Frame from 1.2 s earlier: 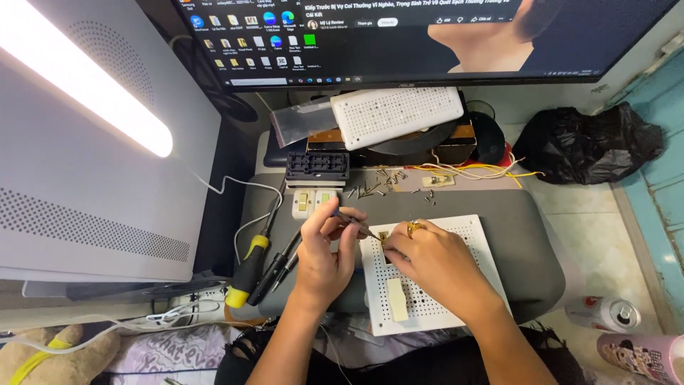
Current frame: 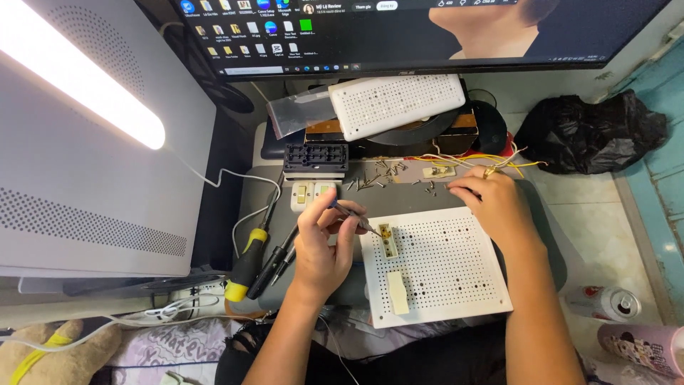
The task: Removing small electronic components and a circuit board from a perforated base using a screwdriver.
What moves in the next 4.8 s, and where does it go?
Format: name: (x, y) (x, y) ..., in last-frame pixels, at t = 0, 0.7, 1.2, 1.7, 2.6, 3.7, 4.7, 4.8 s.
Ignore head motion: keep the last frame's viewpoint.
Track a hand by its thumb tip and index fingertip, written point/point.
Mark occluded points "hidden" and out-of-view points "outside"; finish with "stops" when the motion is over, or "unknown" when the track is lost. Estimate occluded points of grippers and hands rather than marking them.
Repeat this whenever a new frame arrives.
small precision screwdriver with blue cap: (356, 218) (357, 217) (353, 218) (357, 217) (375, 223) (357, 212) (347, 218) (348, 218)
small brass contact piece: (386, 231) (386, 231) (386, 231) (386, 231) (386, 231) (382, 232) (462, 192) (457, 194)
left hand: (351, 220)/(330, 189) (353, 221)/(333, 189) (349, 218)/(328, 186) (358, 220)/(340, 188) (376, 229)/(373, 200) (357, 214)/(339, 184) (340, 218)/(313, 191) (342, 219)/(316, 191)
right hand: (452, 188)/(453, 186) (453, 194)/(455, 182) (395, 247)/(385, 224) (388, 263)/(376, 223) (387, 265)/(374, 227) (386, 252)/(387, 237) (466, 189)/(465, 184) (460, 191)/(458, 185)

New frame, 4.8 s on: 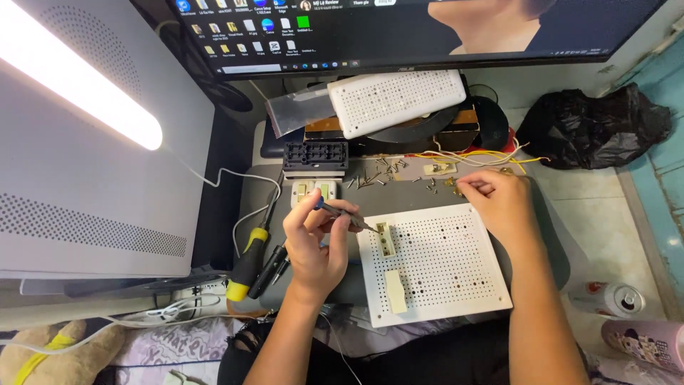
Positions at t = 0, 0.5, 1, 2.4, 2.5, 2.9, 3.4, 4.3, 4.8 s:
small precision screwdriver with blue cap: (347, 217) (351, 216) (379, 217) hidden hidden hidden hidden hidden hidden
left hand: (341, 218)/(315, 190) (346, 218)/(324, 190) (377, 226)/(374, 199) (381, 226)/(397, 206) (388, 228)/(395, 207) (392, 232)/(398, 210) (388, 229)/(397, 209) stops
right hand: (462, 188)/(460, 182) (472, 185)/(469, 176) (387, 264)/(379, 225) (373, 265)/(380, 230) (369, 267)/(376, 221) (382, 265)/(383, 219) (381, 267)/(381, 222) (379, 264)/(377, 219) (389, 265)/(381, 235)

